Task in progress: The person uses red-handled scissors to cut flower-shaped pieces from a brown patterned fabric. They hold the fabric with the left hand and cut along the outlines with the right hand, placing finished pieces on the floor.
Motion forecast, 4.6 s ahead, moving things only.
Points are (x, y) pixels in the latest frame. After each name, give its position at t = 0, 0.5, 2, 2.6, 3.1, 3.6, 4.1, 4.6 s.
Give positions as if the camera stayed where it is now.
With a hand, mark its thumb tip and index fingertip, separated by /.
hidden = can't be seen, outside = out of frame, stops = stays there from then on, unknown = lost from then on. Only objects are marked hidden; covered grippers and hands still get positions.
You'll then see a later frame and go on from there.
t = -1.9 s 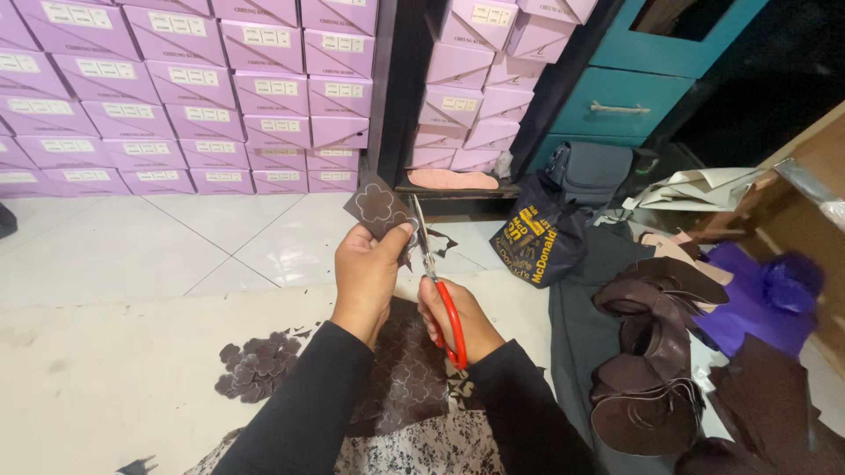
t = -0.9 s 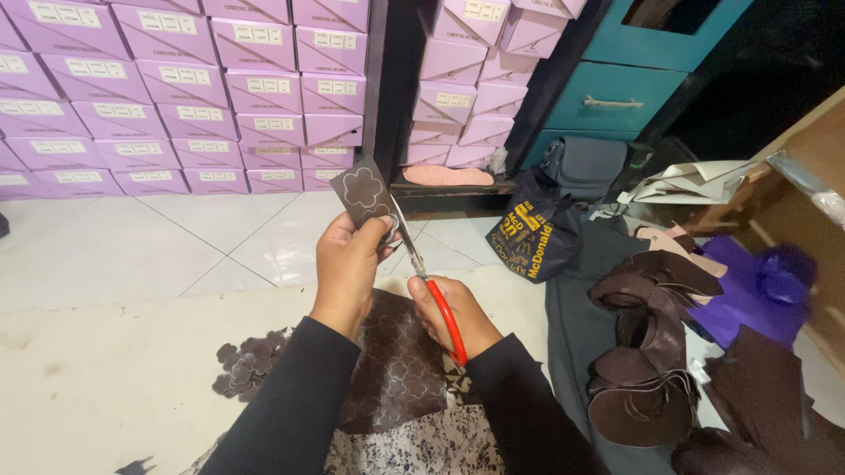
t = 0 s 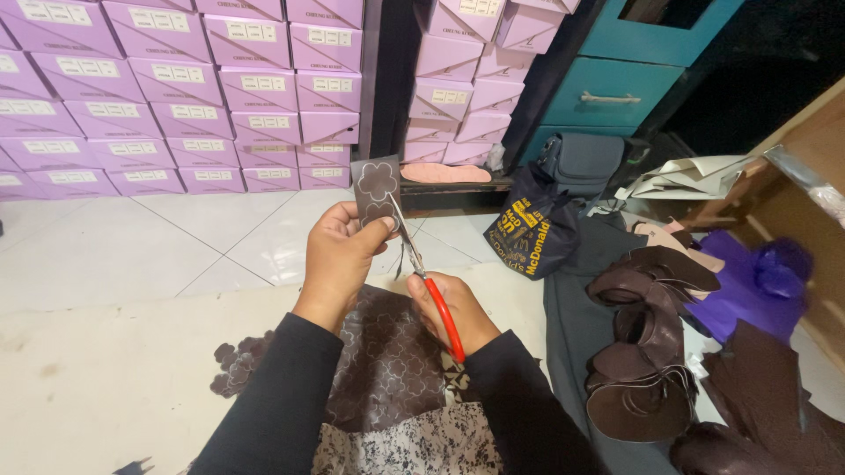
small brown fabric piece with flower outlines: (378, 198) (382, 197) (391, 204) (394, 206) (392, 212) (388, 211) (386, 212) (380, 213)
left hand: (388, 220)/(380, 212) (388, 219)/(394, 222) (387, 227)/(390, 229) (396, 228)/(400, 225) (399, 233)/(398, 230) (401, 231)/(401, 227) (394, 227)/(399, 223) (383, 224)/(392, 226)

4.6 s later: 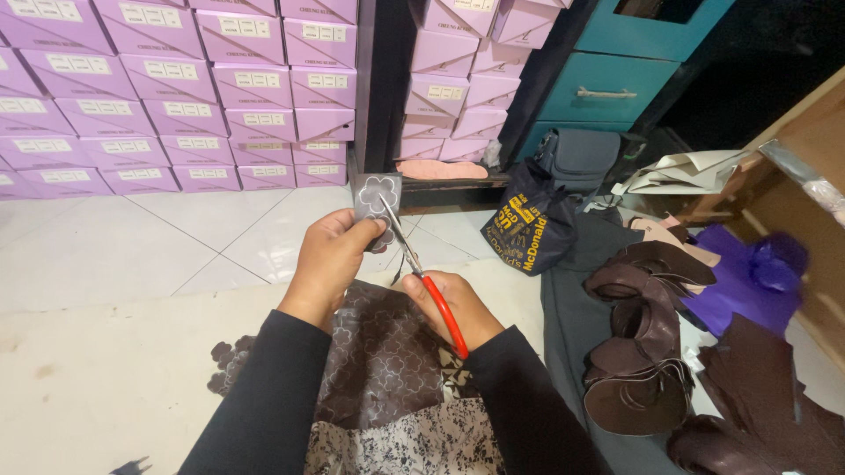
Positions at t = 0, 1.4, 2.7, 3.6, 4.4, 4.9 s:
small brown fabric piece with flower outlines: (376, 210) (400, 204) (394, 210) (391, 213) (401, 214) (397, 221)
left hand: (379, 221)/(388, 223) (399, 234)/(389, 229) (391, 225)/(397, 226) stops
right hand: (407, 278)/(410, 307) (415, 269)/(423, 299) (409, 273)/(419, 304) (410, 275)/(423, 305) (413, 275)/(421, 305) (417, 281)/(430, 310)

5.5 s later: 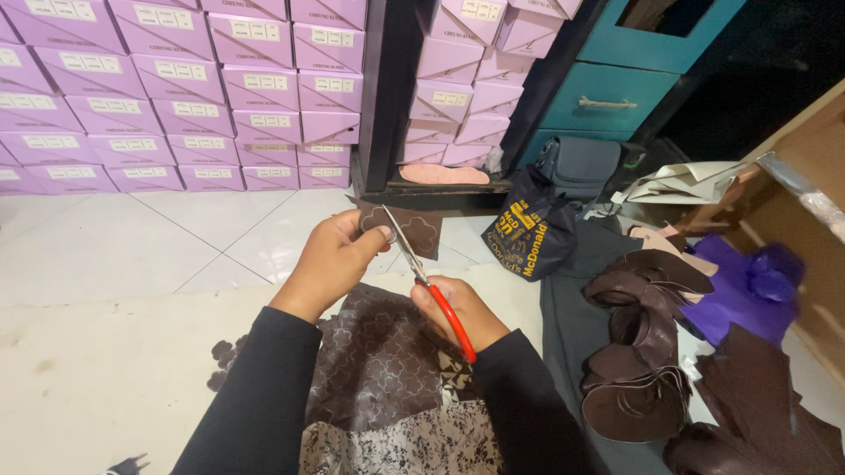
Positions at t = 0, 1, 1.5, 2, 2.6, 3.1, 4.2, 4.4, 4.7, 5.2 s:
red-handled scissors: (426, 282) (429, 277) (431, 275) (433, 273) (436, 265) (433, 270) (426, 277) stops
small brown fabric piece with flower outlines: (399, 230) (409, 231) (408, 228) (423, 224) (426, 215) (418, 221) (396, 230) stops
left hand: (386, 232)/(393, 234) (399, 230)/(399, 231) (399, 229)/(398, 227) (405, 232)/(401, 235) (414, 229)/(408, 231) (400, 226)/(398, 223) (388, 222)/(390, 223) (390, 222)/(391, 223) (401, 228)/(406, 230) (396, 228)/(402, 231)
right hand: (416, 287)/(425, 312) (421, 282)/(425, 309) (421, 279)/(425, 305) (426, 276)/(421, 302) (427, 266)/(426, 296) (422, 272)/(428, 302) (414, 278)/(425, 308) stops

